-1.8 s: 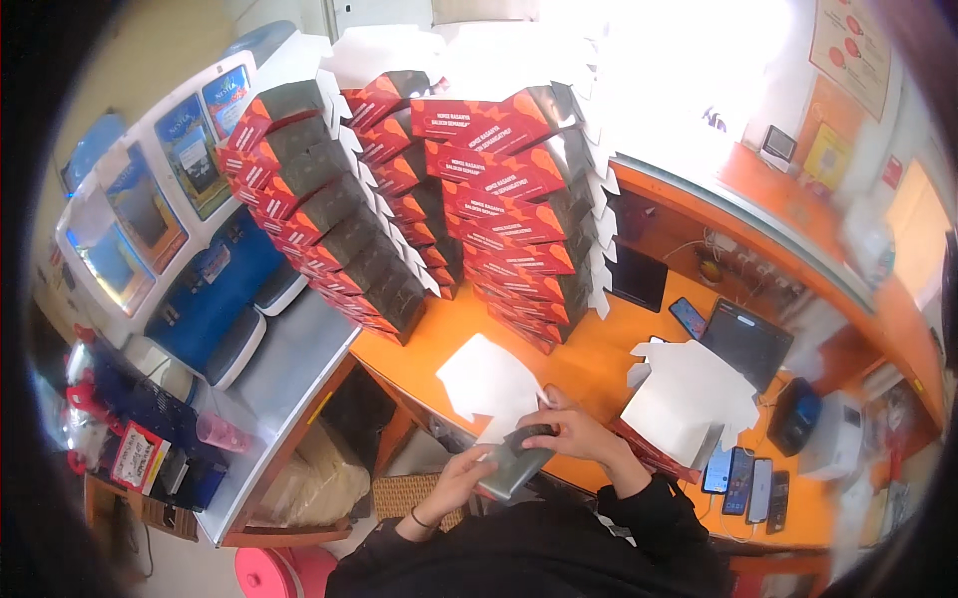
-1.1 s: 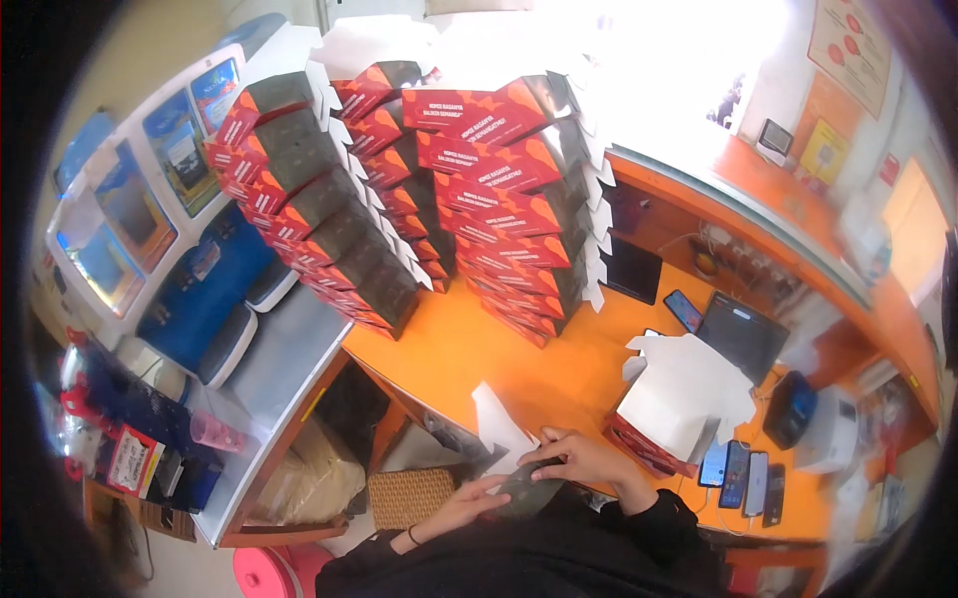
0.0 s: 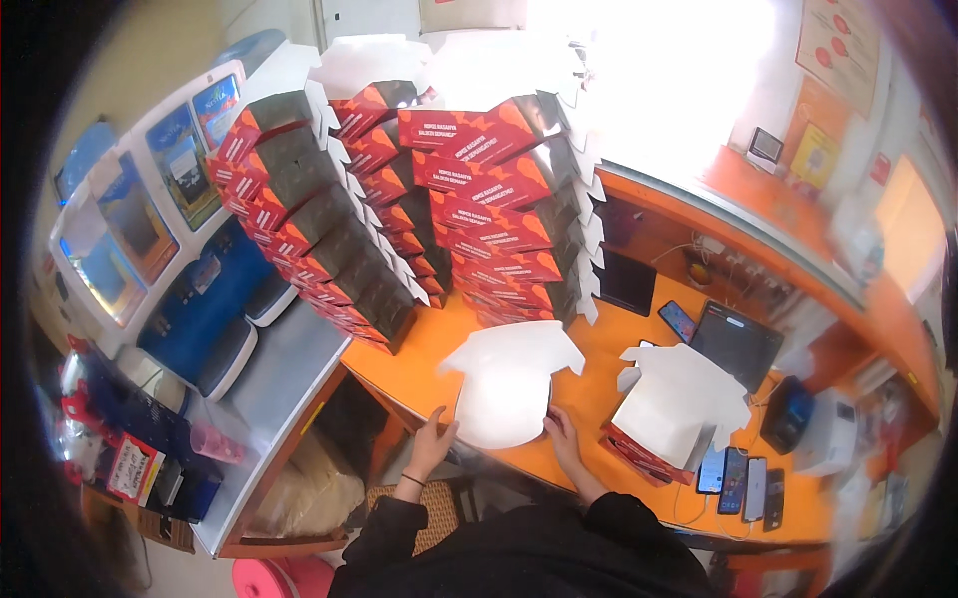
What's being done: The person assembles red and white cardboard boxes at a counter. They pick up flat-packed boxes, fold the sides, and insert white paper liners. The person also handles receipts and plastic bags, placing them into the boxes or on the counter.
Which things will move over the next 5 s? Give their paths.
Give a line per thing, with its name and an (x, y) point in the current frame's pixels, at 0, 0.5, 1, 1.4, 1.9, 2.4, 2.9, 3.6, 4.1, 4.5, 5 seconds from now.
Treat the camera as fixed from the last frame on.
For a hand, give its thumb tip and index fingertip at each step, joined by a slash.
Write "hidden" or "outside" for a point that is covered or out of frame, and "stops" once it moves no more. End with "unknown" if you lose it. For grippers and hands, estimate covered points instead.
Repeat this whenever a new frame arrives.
red and white cardboard box: (504, 392) (501, 387) (512, 401) (523, 425) (546, 455) (535, 470) (538, 460) (548, 461) (555, 458) (558, 455) (563, 460)
left hand: (463, 436)/(445, 413) (470, 435)/(456, 414) (465, 427)/(460, 424) (464, 446)/(461, 410) (479, 490)/(473, 441) (469, 472)/(476, 448) (466, 457)/(474, 438) (473, 465)/(477, 433) (487, 461)/(491, 432) (489, 459)/(497, 432) (498, 461)/(506, 430)
right hand: (540, 428)/(547, 408) (528, 438)/(536, 418) (542, 423)/(548, 420) (578, 443)/(595, 425) (629, 439)/(624, 435) (612, 473)/(601, 447) (613, 463)/(595, 445) (629, 472)/(612, 451) (636, 461)/(619, 444) (632, 460)/(624, 454) (626, 478)/(618, 462)

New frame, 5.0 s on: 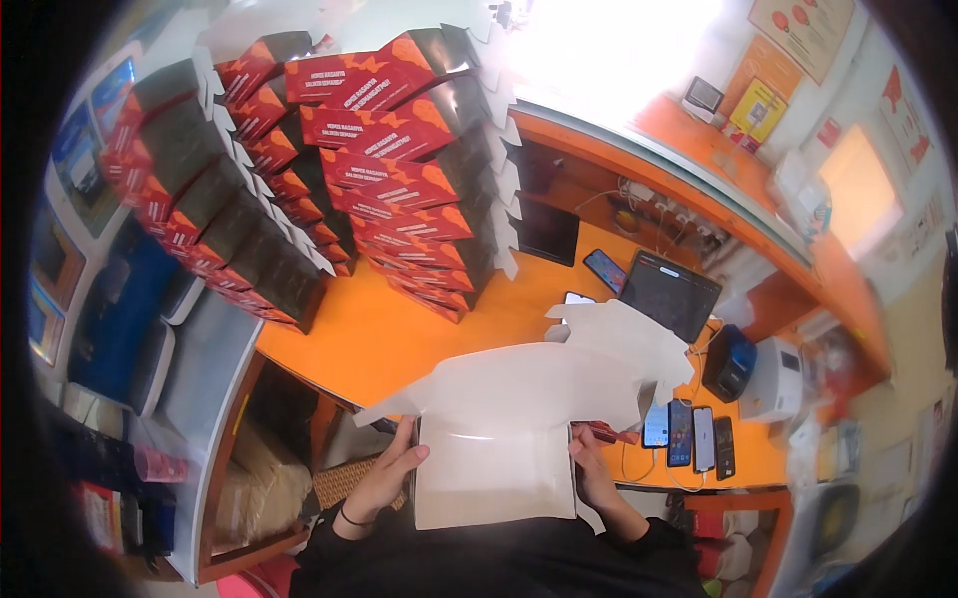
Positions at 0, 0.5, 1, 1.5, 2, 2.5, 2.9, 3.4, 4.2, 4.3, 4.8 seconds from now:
red and white cardboard box: (495, 440) (496, 452) (462, 504) (485, 380) (440, 352) (439, 343) stops
red and white cardboard box: (632, 356) (632, 356) (632, 356) (632, 356) (616, 367) (643, 382) (443, 501) (381, 484) (243, 429) (253, 421) (261, 386)
woven wicker stool: (344, 483) (344, 483) (344, 483) (344, 483) (358, 493) (365, 498) (366, 517) (367, 515) (370, 512) (367, 501) (355, 468)
left hand: (426, 448)/(430, 410) (404, 424)/(427, 411) (426, 473)/(448, 462) (418, 404)/(415, 374) (388, 370)/(387, 356) (346, 473)/(334, 467) (349, 509)/(331, 503) (351, 482)/(326, 471) (385, 500)/(351, 490) (383, 496)/(353, 486) (337, 454)/(325, 443)
right hand: (568, 447)/(557, 429) (574, 438)/(556, 414) (559, 454)/(530, 452) (556, 409)/(557, 387) (568, 418)/(572, 408) (587, 413)/(578, 396) (452, 521)/(430, 516) (440, 521)/(422, 517) (357, 457)/(337, 452) (359, 438)/(340, 435) (361, 436)/(347, 426)

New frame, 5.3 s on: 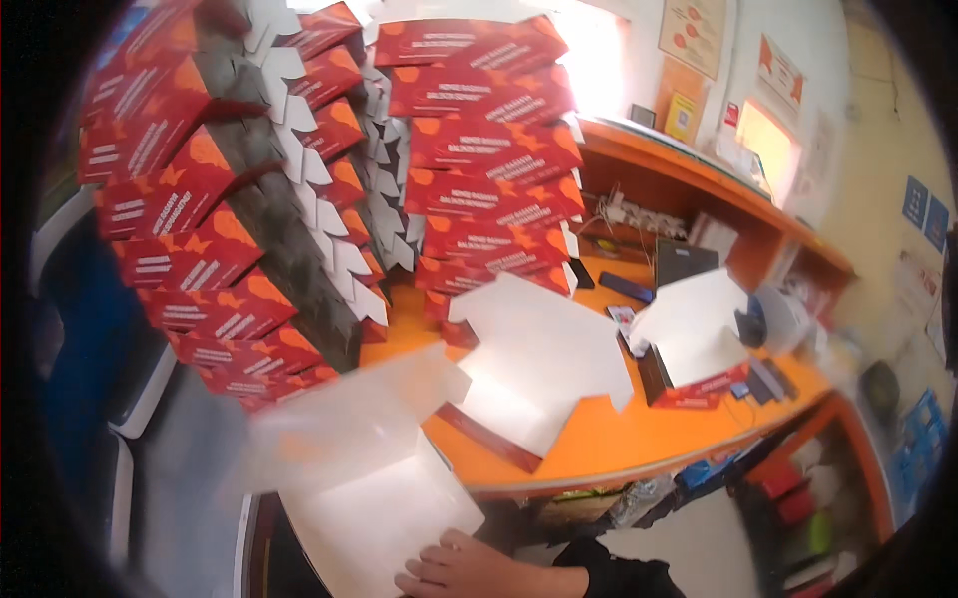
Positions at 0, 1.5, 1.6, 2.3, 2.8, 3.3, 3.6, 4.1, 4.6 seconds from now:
red and white cardboard box: (527, 374) (527, 374) (527, 374) (527, 374) (527, 374) (527, 374) (527, 374) (560, 402) hidden
red and white cardboard box: (367, 486) hidden hidden (595, 378) (615, 381) (607, 421) (620, 456) (668, 409) (599, 393)
left hand: (320, 544)/(303, 537) (561, 441)/(566, 418) (543, 436)/(546, 412) (532, 464)/(518, 411) (569, 483)/(558, 421) (546, 478)/(506, 420) (565, 498)/(513, 424) (579, 487)/(571, 448) (549, 500)/(529, 423)

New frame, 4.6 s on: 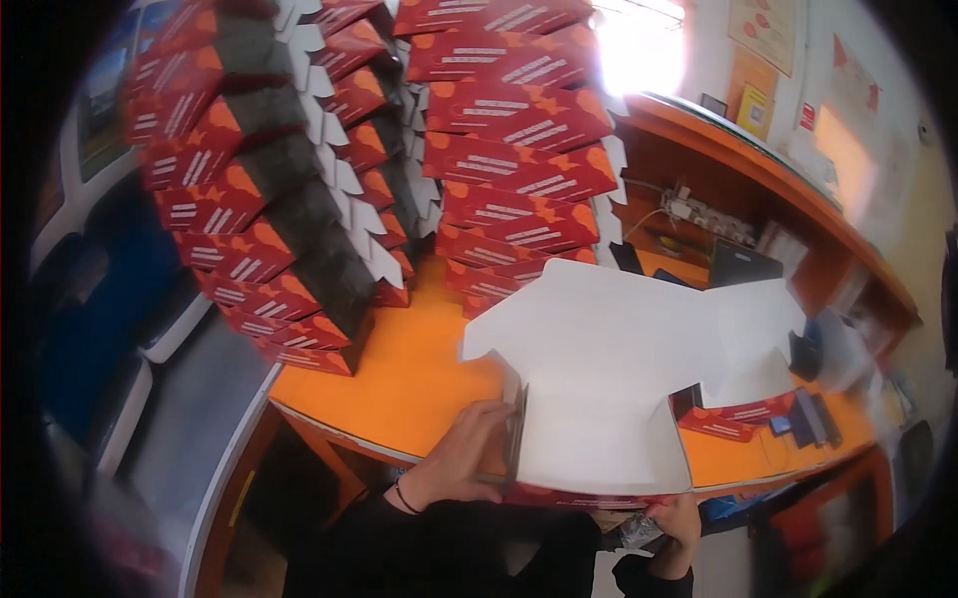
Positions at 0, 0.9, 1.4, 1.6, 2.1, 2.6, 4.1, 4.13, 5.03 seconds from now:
red and white cardboard box: (596, 392) (547, 360) (579, 380) (590, 384) (558, 391) (543, 380) (589, 362) (590, 363) (578, 365)
left hand: (513, 497)/(508, 410) (435, 432)/(456, 405) (446, 445)/(453, 401) (453, 444)/(459, 400) (442, 444)/(442, 400) (431, 458)/(425, 425) (504, 445)/(509, 417) (503, 446)/(510, 417) (502, 373)/(506, 362)
right hand: (630, 517)/(650, 456) (602, 468)/(624, 411) (621, 485)/(636, 455) (639, 482)/(637, 456) (624, 478)/(630, 451) (622, 475)/(629, 440) (647, 459)/(652, 432) (646, 460)/(651, 433) (645, 393)/(630, 391)

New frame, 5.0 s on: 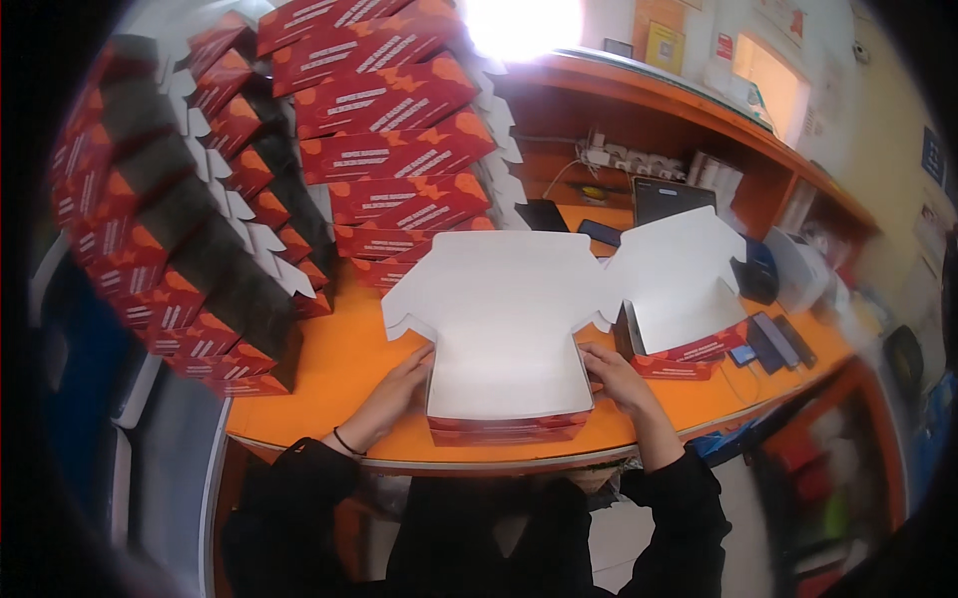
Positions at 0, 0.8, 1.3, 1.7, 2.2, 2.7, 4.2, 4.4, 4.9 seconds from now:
red and white cardboard box: (678, 290) (678, 290) (678, 290) (678, 290) (678, 290) (677, 289) (509, 339) (517, 334) (508, 327)
left hand: (428, 360)/(435, 347) (425, 383)/(437, 361) (442, 425)/(446, 384) (441, 421)/(445, 393) (447, 369)/(454, 347) (447, 436)/(454, 412) (455, 432)/(439, 391) (464, 434)/(443, 394) (442, 414)/(432, 394)
right hand: (583, 351)/(569, 351) (581, 366)/(568, 357) (571, 425)/(576, 383) (579, 417)/(579, 384) (570, 362)/(568, 343) (721, 344)/(707, 325) (594, 409)/(629, 342) (606, 429)/(617, 374) (588, 410)/(590, 392)

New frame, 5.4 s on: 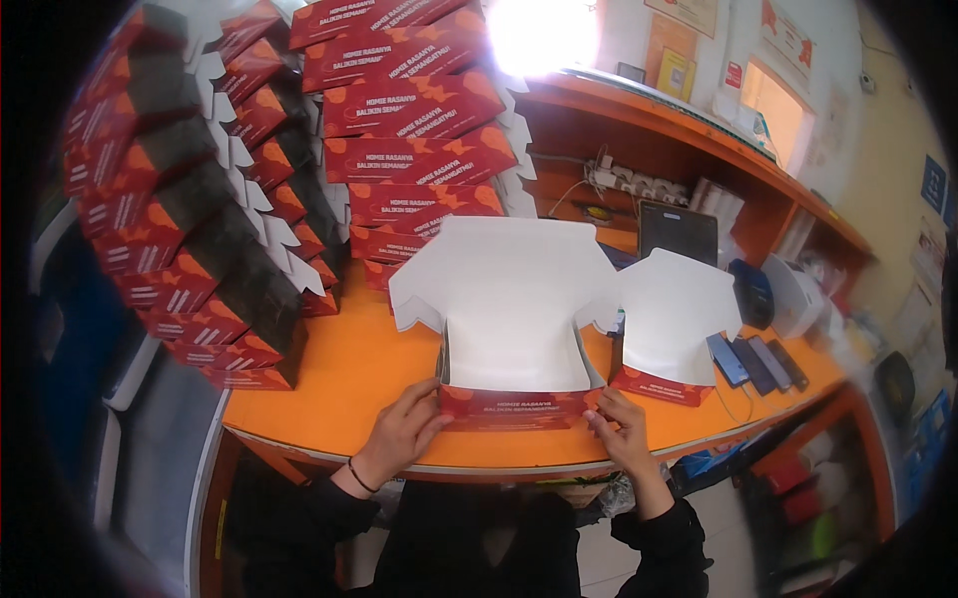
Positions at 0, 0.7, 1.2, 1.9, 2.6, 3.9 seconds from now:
left hand: (449, 420)/(438, 406) (444, 409)/(437, 391) (452, 418)/(457, 373) (459, 368)/(467, 336) (426, 357)/(426, 338) (448, 349)/(459, 344)
right hand: (588, 415)/(590, 402) (593, 410)/(602, 357) (587, 421)/(585, 379) (593, 360)/(587, 337) (585, 401)/(585, 364) (579, 350)/(578, 343)

